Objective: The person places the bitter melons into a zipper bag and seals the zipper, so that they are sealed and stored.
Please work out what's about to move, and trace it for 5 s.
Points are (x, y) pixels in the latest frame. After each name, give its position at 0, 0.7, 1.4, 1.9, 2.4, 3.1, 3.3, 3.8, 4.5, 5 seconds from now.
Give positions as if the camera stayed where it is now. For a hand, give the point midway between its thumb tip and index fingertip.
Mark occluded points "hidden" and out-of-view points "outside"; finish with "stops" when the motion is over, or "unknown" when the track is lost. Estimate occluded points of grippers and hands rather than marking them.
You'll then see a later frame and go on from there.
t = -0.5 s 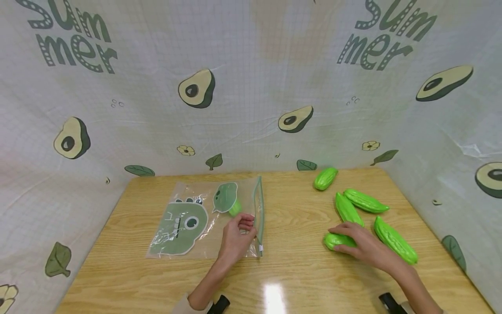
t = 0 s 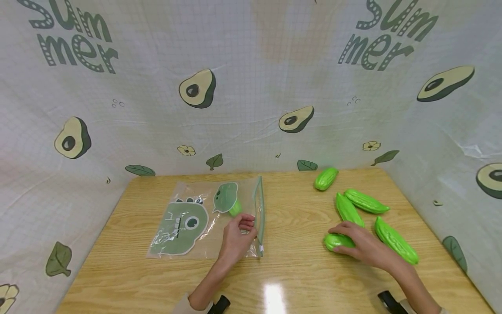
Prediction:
green bitter melon: (344, 243) (338, 240) (329, 232) (318, 223) (309, 216) (294, 210) (291, 209) (281, 206) (270, 202) (264, 202)
right hand: (334, 244) (330, 233) (326, 220) (320, 211) (313, 205) (301, 198) (298, 197) (289, 194) (280, 190) (273, 191)

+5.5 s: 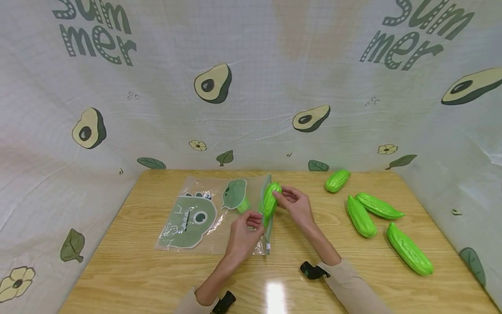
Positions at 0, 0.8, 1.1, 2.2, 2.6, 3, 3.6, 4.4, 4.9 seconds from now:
green bitter melon: (270, 201) (264, 204) (261, 205) (254, 206) (251, 206) (248, 206) (245, 207) (242, 209) (241, 210)
right hand: (278, 193) (271, 197) (270, 197) (267, 197) (264, 197) (261, 197) (258, 197) stops

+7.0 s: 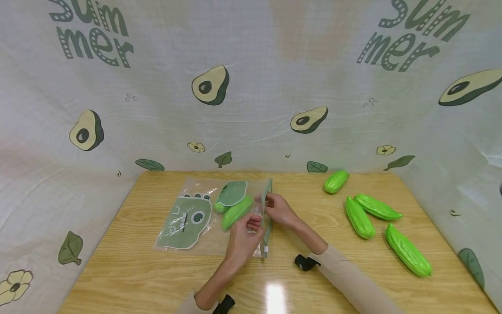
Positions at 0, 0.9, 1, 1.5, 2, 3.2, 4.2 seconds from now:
right hand: (259, 204) (271, 206) (273, 205) (283, 204) (295, 203) (332, 201) (362, 206)

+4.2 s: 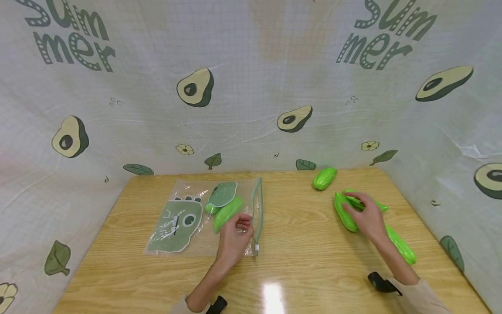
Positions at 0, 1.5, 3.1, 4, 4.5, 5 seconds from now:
green bitter melon: (347, 212) (347, 212) (324, 200) (306, 197) (296, 197) (284, 198)
right hand: (349, 200) (353, 209) (333, 197) (316, 195) (305, 196) (293, 196)

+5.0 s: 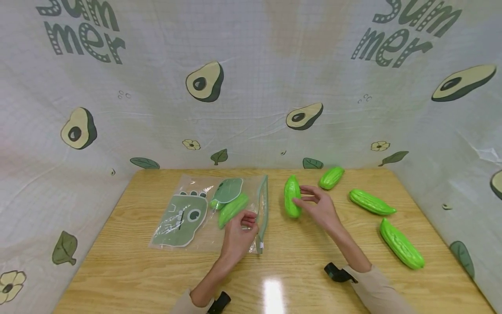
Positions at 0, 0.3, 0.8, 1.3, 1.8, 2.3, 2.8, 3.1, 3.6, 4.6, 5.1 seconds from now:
green bitter melon: (293, 197) (287, 198) (276, 201) (267, 203) (263, 204) (257, 203) (254, 204) (251, 204) (249, 204) (245, 206) (244, 206)
right hand: (300, 195) (294, 196) (283, 197) (273, 201) (268, 203) (264, 203) (261, 202) (259, 203) (257, 203) stops

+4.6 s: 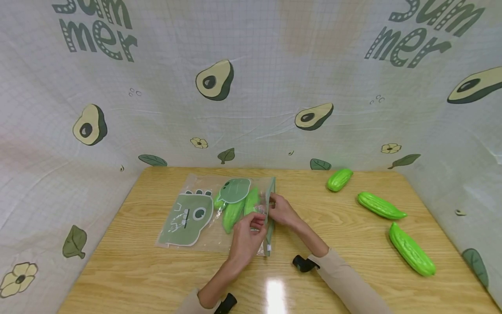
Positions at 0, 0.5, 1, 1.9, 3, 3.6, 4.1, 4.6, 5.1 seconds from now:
green bitter melon: (252, 206) (251, 206) (247, 208) (244, 208) (239, 206) stops
right hand: (263, 204) (261, 203) (260, 206) (253, 204) (260, 202) (271, 203) (285, 200) (295, 196) (308, 192)

